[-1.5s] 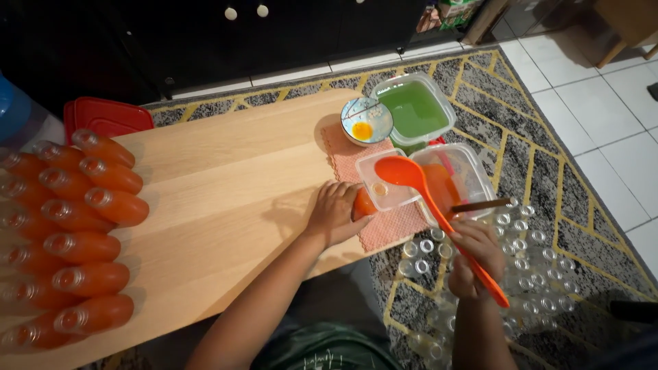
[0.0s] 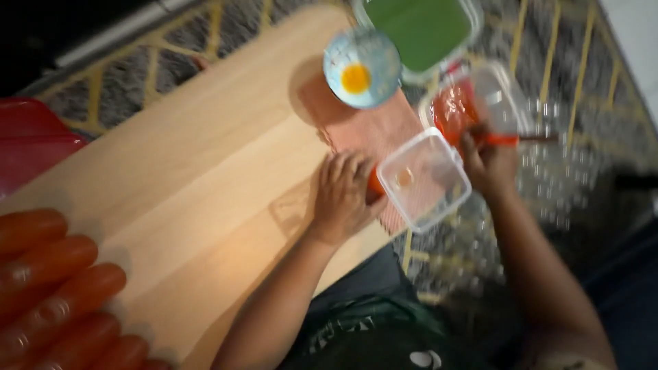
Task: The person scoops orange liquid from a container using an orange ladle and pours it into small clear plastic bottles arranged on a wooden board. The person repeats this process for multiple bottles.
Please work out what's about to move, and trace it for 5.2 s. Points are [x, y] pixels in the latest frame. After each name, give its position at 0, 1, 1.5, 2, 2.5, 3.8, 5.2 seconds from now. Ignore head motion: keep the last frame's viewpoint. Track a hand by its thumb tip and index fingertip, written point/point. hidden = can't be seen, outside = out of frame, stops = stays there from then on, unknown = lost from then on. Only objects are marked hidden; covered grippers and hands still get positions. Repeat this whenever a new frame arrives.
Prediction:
orange plastic ladle: [475, 134] [484, 184] [488, 184] [485, 180] [511, 192] [500, 258] [567, 224]
left hand: [386, 193]/[374, 160] [392, 227]/[386, 192] [401, 242]/[391, 203] [397, 231]/[387, 201] [397, 233]/[386, 204] [395, 229]/[384, 196] [404, 248]/[394, 217]
right hand: [469, 139]/[468, 138] [478, 181]/[480, 179] [488, 186]/[488, 184] [489, 183]/[485, 180] [527, 194]/[515, 190] [518, 288]/[511, 274] [582, 246]/[569, 231]

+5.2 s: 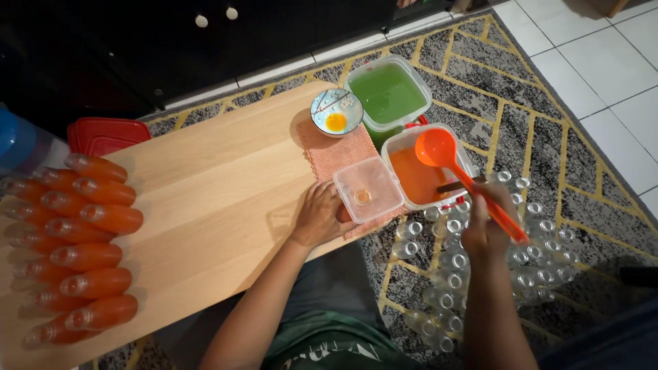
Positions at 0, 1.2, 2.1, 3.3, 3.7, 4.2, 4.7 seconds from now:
orange plastic ladle: [466, 181] [433, 180] [454, 208] [405, 223] [384, 227] [425, 209] [430, 181]
right hand: [478, 195]/[471, 188] [437, 187]/[433, 182] [488, 231]/[477, 220] [419, 244]/[410, 235] [396, 254]/[390, 247] [448, 229]/[440, 225] [437, 191]/[434, 184]

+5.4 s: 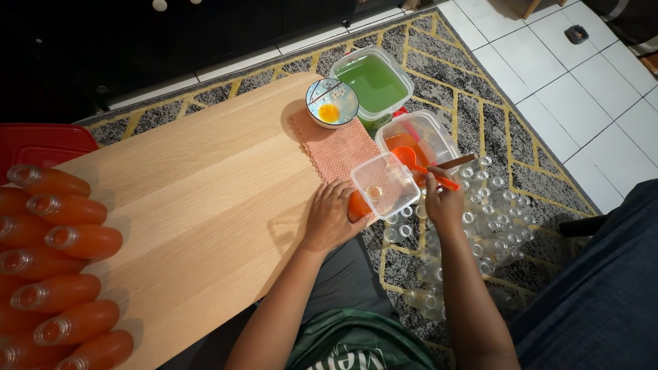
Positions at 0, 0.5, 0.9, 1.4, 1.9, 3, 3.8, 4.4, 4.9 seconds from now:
orange plastic ladle: [425, 171] [445, 167] [472, 170] [434, 193] [465, 162] [425, 165] [456, 165] [474, 173] [456, 189]
left hand: [365, 218]/[354, 190] [365, 214]/[353, 188] [361, 211]/[347, 185] [361, 210]/[346, 184] [361, 211]/[346, 184] [361, 212]/[346, 186] [361, 212]/[347, 186] [361, 208]/[348, 187] [356, 205]/[345, 183]
right hand: [429, 175]/[428, 169] [460, 171]/[450, 167] [502, 182]/[487, 173] [451, 216]/[444, 205] [482, 180]/[475, 169] [427, 170]/[426, 165] [474, 167]/[463, 163] [506, 180]/[486, 170] [487, 200]/[469, 191]

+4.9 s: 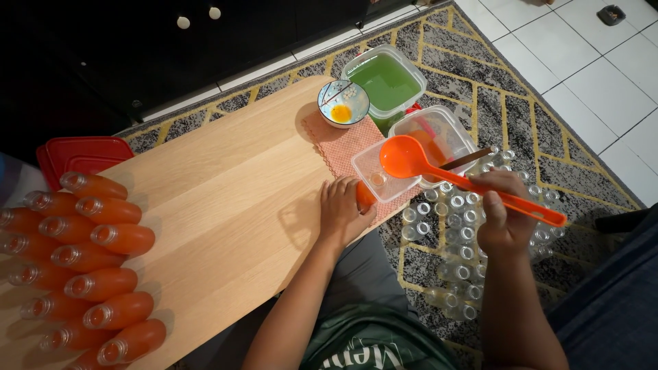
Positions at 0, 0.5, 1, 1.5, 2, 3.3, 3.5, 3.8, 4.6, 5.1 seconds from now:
orange plastic ladle: [462, 182] [448, 186] [446, 189] [459, 178] [448, 155] [457, 158] [469, 157] [484, 159] [452, 183] [442, 194]
right hand: [492, 192]/[475, 184] [469, 199]/[456, 187] [469, 208]/[457, 196] [487, 197]/[471, 185] [451, 163]/[451, 156] [474, 162]/[466, 157] [494, 159]/[478, 156] [518, 170]/[497, 160] [475, 200]/[464, 187] [461, 218]/[452, 205]

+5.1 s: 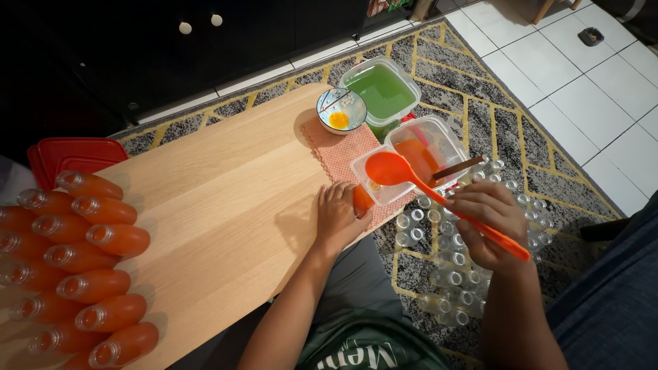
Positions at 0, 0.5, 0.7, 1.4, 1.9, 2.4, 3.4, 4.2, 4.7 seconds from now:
orange plastic ladle: [438, 198] [463, 157] [442, 159] [429, 171] [444, 166] [470, 162] [449, 187] [471, 154] [436, 166]
right hand: [456, 222]/[447, 209] [473, 168]/[468, 158] [444, 171]/[443, 163] [429, 175]/[426, 171] [458, 164]/[451, 161] [494, 167]/[479, 162] [472, 200]/[459, 191] [490, 166]/[479, 158] [434, 172]/[436, 165]

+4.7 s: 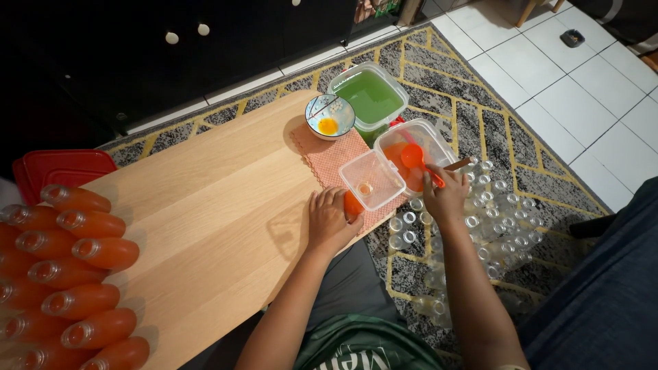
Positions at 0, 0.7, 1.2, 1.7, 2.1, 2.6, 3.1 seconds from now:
orange plastic ladle: [425, 168] [419, 170] [437, 168] [459, 168] [446, 188] stops
right hand: [423, 174]/[425, 166] [423, 173]/[421, 168] [452, 170]/[444, 166] [488, 176]/[471, 170] [477, 194]/[460, 188] [460, 199]/[447, 192] [471, 207]/[459, 199]

